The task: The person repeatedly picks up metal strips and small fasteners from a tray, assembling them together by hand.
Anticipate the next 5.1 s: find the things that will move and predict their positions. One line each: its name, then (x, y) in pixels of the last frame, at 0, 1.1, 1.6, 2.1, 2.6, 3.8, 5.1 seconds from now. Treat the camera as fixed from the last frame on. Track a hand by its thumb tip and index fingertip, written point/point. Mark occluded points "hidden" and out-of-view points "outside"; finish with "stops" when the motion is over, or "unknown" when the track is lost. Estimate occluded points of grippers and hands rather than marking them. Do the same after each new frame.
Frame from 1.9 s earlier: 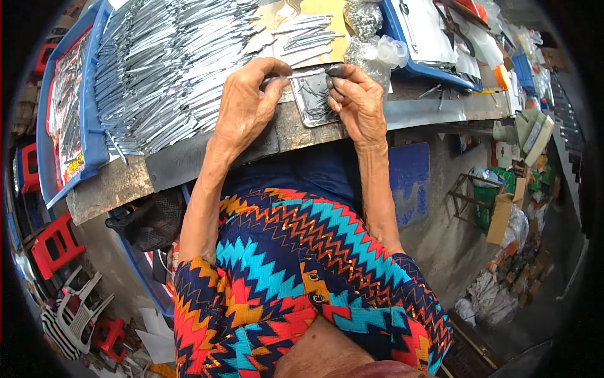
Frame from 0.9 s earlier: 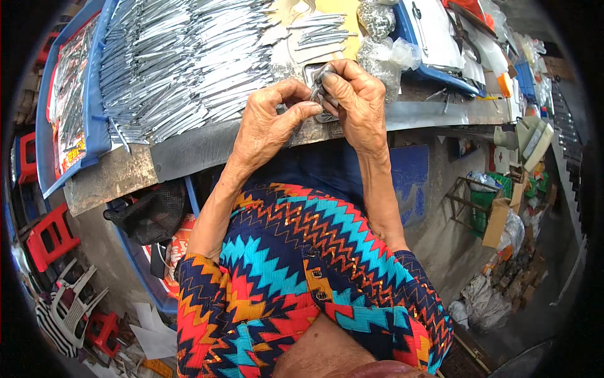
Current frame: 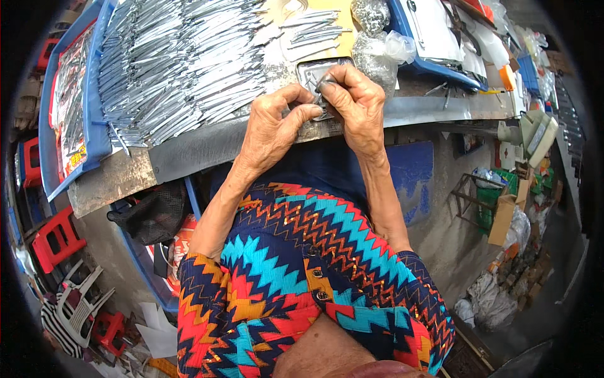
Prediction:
thin silver metal strip: hidden hidden hidden hidden (317, 75) (326, 103) hidden
left hand: (313, 111)/(309, 108) (230, 63)/(232, 53) (285, 51)/(291, 42) (322, 46)/(319, 41) (310, 88)/(314, 78) (315, 114)/(317, 109) (227, 56)/(240, 38)
right hand: (322, 85)/(323, 88) (316, 83)/(319, 77) (313, 88)/(318, 77) (341, 81)/(342, 76) (352, 66)/(341, 64) (340, 93)/(338, 98) (316, 88)/(315, 80)

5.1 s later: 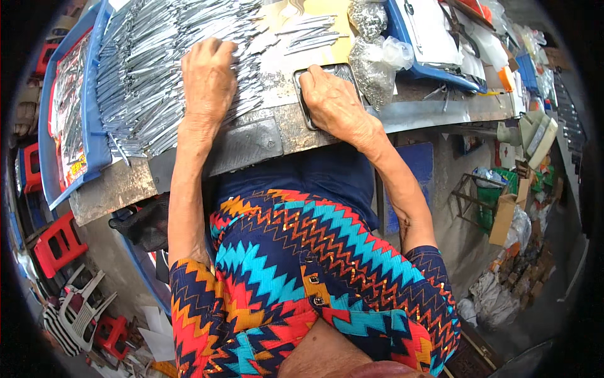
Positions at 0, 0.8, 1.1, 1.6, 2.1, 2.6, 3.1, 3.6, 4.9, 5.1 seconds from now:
thin silver metal strip: hidden hidden (320, 56) (321, 89) (320, 97) (324, 106) (318, 110) (302, 100) hidden hidden
left hand: (223, 65)/(235, 47) (309, 47)/(317, 38) (315, 67)/(311, 60) (315, 98)/(312, 98) (309, 101)/(308, 100) (314, 109)/(313, 108) (307, 118)/(304, 113) (284, 110)/(286, 104) (321, 41)/(319, 36) (322, 44)/(321, 39)
right hand: (313, 95)/(311, 87) (340, 81)/(342, 76) (349, 67)/(346, 65) (341, 69)/(332, 67) (334, 82)/(332, 84) (336, 95)/(336, 95) (335, 101)/(332, 106) (316, 98)/(317, 102) (360, 100)/(361, 94) (351, 98)/(352, 94)

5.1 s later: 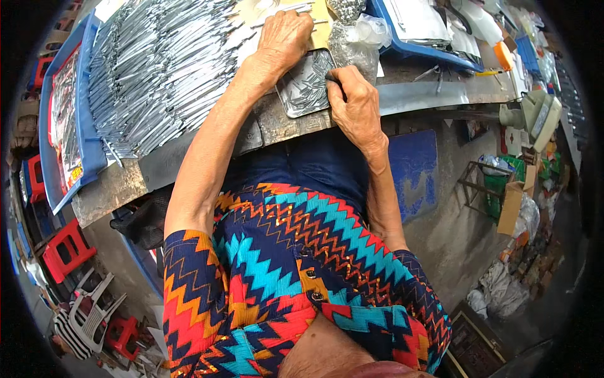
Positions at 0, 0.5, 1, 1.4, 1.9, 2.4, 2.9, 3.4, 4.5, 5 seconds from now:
thin silver metal strip: hidden hidden (258, 57) (264, 64) (283, 60) (274, 61) (271, 66) (277, 76) (299, 82) (300, 96)
left hand: (303, 32)/(301, 27) (276, 25)/(271, 23) (252, 69)/(254, 62) (256, 75)/(259, 70) (278, 70)/(280, 61) (273, 71)/(274, 60) (268, 78)/(269, 67) (277, 86)/(279, 77) (291, 89)/(295, 86) (291, 105)/(293, 102)
right hand: (334, 83)/(334, 79) (320, 73)/(319, 66) (319, 73)/(315, 64) (315, 75)/(314, 66) (313, 70)/(320, 64) (313, 69)/(317, 60) (312, 71)/(311, 63) (319, 67)/(326, 61) (312, 62)/(307, 65) (311, 92)/(311, 94)

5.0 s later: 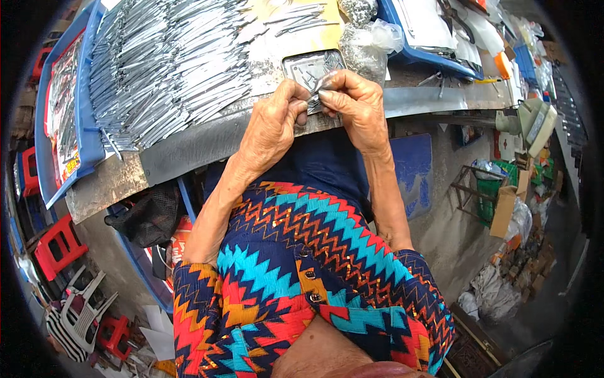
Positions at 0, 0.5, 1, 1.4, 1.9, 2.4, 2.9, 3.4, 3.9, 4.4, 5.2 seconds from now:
thin silver metal strip: (312, 94) (230, 62) hidden hidden hidden hidden hidden hidden hidden hidden hidden
thin silver metal strip: hidden hidden hidden hidden hidden hidden hidden (310, 78) (314, 84) (318, 84) (314, 121)
left hand: (302, 103)/(305, 100) (223, 67)/(225, 60) (199, 48)/(206, 36) (207, 40)/(215, 29) (287, 14)/(292, 7) (294, 16)/(296, 9) (307, 23)/(303, 20) (304, 89)/(303, 81) (303, 93)/(305, 87) (308, 97)/(309, 91) (298, 126)/(304, 119)
right hand: (324, 91)/(324, 93) (316, 74)/(320, 69) (319, 76)/(317, 67) (324, 73)/(329, 64) (336, 85)/(339, 78) (342, 78)/(339, 70) (348, 61)/(340, 62) (332, 67)/(329, 60) (330, 72)/(327, 57) (330, 76)/(331, 63) (328, 118)/(330, 113)

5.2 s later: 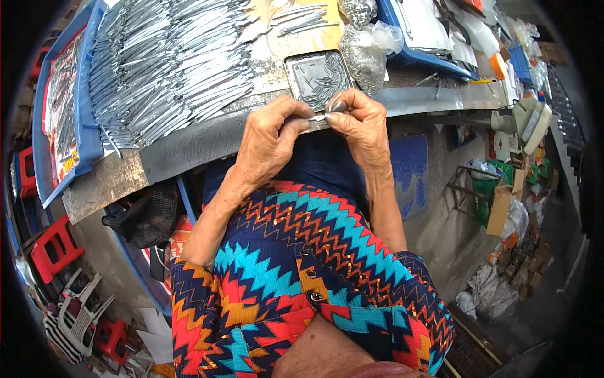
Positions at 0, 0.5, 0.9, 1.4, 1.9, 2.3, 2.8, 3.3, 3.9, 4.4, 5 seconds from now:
thin silver metal strip: (316, 118) (227, 53) hidden hidden hidden hidden hidden hidden hidden hidden hidden
thin silver metal strip: hidden hidden hidden hidden hidden hidden hidden hidden hidden (323, 20) (298, 81)
left hand: (300, 123)/(306, 116) (219, 59)/(222, 51) (203, 34)/(206, 25) (210, 38)/(212, 32) (302, 22)/(304, 16) (307, 26)/(307, 20) (308, 31)/(307, 25) (311, 28)/(312, 22) (317, 30)/(319, 22) (314, 31)/(311, 21) (292, 95)/(295, 89)
right hand: (330, 115)/(332, 110) (323, 81)/(327, 79) (327, 89)/(326, 81) (324, 77)/(330, 71) (339, 79)/(337, 73) (342, 75)/(336, 71) (353, 71)/(348, 70) (361, 76)/(354, 73) (366, 77)/(358, 76) (358, 71)/(352, 67) (324, 60)/(314, 59)

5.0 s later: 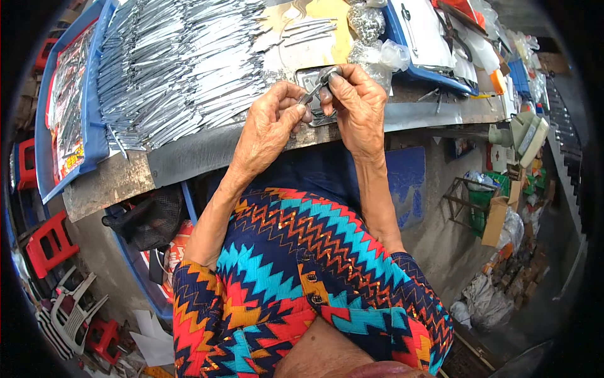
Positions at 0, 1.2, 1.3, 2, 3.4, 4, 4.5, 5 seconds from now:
thin silver metal strip: (310, 95) (328, 135) (328, 135) (323, 138) (295, 124) (307, 131) (315, 137) (314, 140)
small metal fastener: hidden hidden hidden hidden hidden (319, 101) (318, 109) (319, 113)
left hand: (303, 108)/(306, 102) (318, 144)/(322, 137) (317, 145)/(321, 137) (308, 148)/(312, 130) (283, 119)/(283, 105) (303, 121)/(302, 109) (310, 123)/(308, 110) (316, 128)/(309, 113)
right hand: (335, 76)/(326, 75) (345, 123)/(343, 121) (345, 124)/(342, 122) (340, 127)/(340, 133) (322, 104)/(323, 95) (320, 104)/(320, 98) (328, 102)/(320, 102) (329, 105)/(321, 106)

